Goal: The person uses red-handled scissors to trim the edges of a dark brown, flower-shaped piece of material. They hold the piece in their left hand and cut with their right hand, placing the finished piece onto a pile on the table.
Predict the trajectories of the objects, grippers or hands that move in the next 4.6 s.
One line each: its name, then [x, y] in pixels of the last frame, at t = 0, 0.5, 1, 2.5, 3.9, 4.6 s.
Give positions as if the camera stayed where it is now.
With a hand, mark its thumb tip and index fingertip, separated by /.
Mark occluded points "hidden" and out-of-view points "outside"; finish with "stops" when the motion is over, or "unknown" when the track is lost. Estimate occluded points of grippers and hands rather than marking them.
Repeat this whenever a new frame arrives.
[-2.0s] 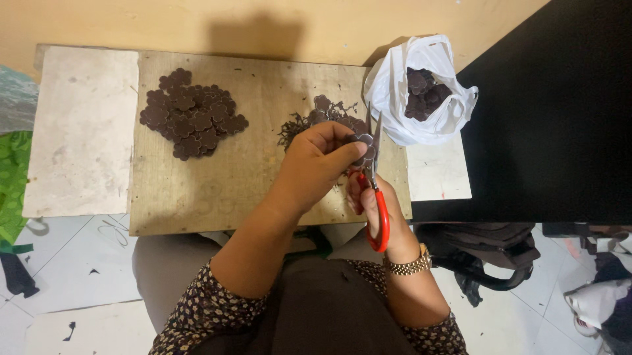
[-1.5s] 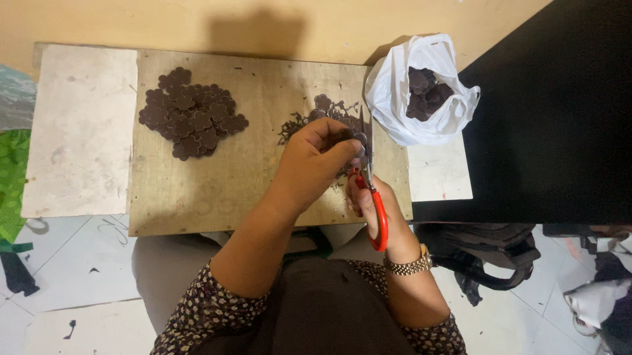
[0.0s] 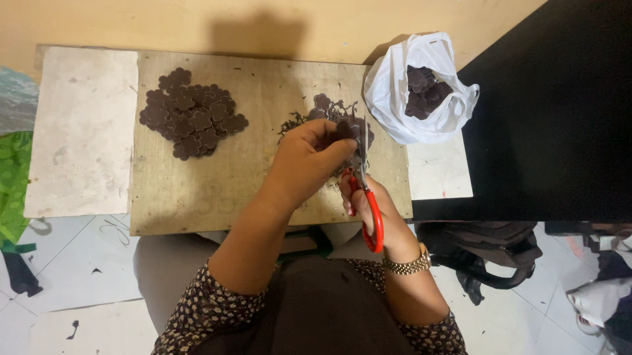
left hand: [350, 144]/[351, 141] [358, 142]/[352, 151] [361, 139]/[354, 150] [356, 147]/[353, 143] [363, 146]/[362, 143] [361, 146]/[359, 144]
right hand: [357, 192]/[341, 191] [372, 199]/[343, 201] [373, 198]/[345, 196] [362, 200]/[342, 191] [372, 195]/[354, 198] [377, 202]/[350, 195]

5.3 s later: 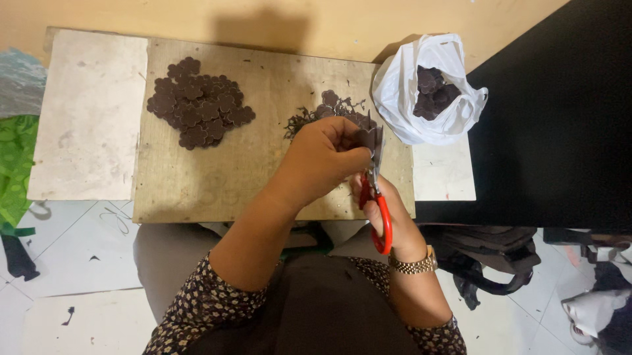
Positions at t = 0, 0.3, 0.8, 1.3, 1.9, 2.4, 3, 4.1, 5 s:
red-handled scissors: [375, 182] [376, 181] [377, 184] [381, 188] [380, 188] [379, 189] [375, 190] [383, 188] [384, 192]
dark brown flower-shaped piece: [367, 139] [365, 137] [370, 140] [376, 145] [375, 148] [371, 144] [366, 143] [377, 147] [382, 155]
left hand: [365, 155]/[364, 147] [363, 152]/[362, 145] [368, 152]/[361, 149] [372, 154]/[367, 154] [372, 159]/[370, 155] [367, 153]/[363, 152] [364, 149]/[361, 149] [376, 155]/[373, 154] [383, 161]/[379, 156]
right hand: [371, 204]/[357, 194] [374, 202]/[358, 195] [375, 205]/[347, 183] [377, 209]/[352, 180] [379, 207]/[351, 185] [382, 207]/[346, 174] [376, 217]/[344, 179] [385, 204]/[354, 187] [389, 216]/[355, 177]

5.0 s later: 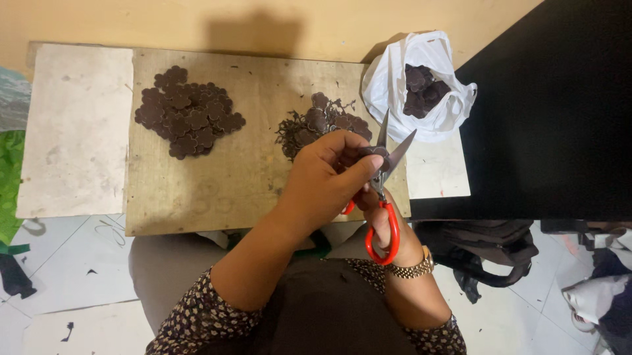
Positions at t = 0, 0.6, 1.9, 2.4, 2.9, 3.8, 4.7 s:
red-handled scissors: [379, 192] [375, 189] [374, 184] [371, 185] stops
dark brown flower-shaped piece: [374, 156] [370, 153] [356, 140] [358, 141] [358, 139] [355, 137] [353, 137]
left hand: [376, 162]/[372, 157] [374, 157]/[368, 151] [360, 146]/[359, 141] [361, 149]/[358, 149] [360, 144]/[358, 147] [359, 145]/[358, 134] [355, 150]/[342, 123]
right hand: [385, 216]/[350, 178] [378, 203]/[343, 185] [378, 202]/[346, 189] [374, 205]/[344, 191] [370, 192]/[347, 195] [368, 197]/[345, 195] [369, 206]/[345, 191]

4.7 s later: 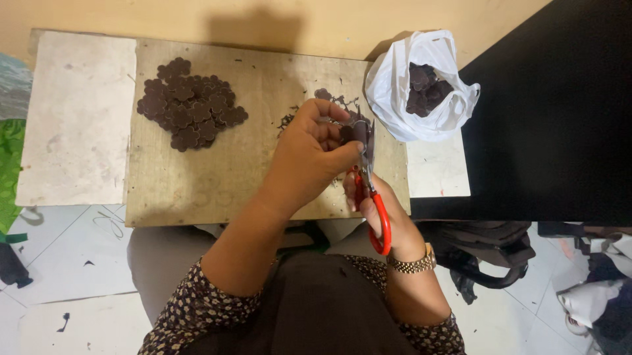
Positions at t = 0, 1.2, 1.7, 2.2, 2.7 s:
left hand: [357, 147]/[344, 120] [353, 148]/[333, 122] [355, 146]/[334, 123] [359, 149]/[339, 133] [360, 146]/[353, 141]
right hand: [370, 204]/[345, 188] [370, 203]/[344, 193] [371, 199]/[354, 199] [370, 203]/[344, 192] [376, 206]/[342, 182]

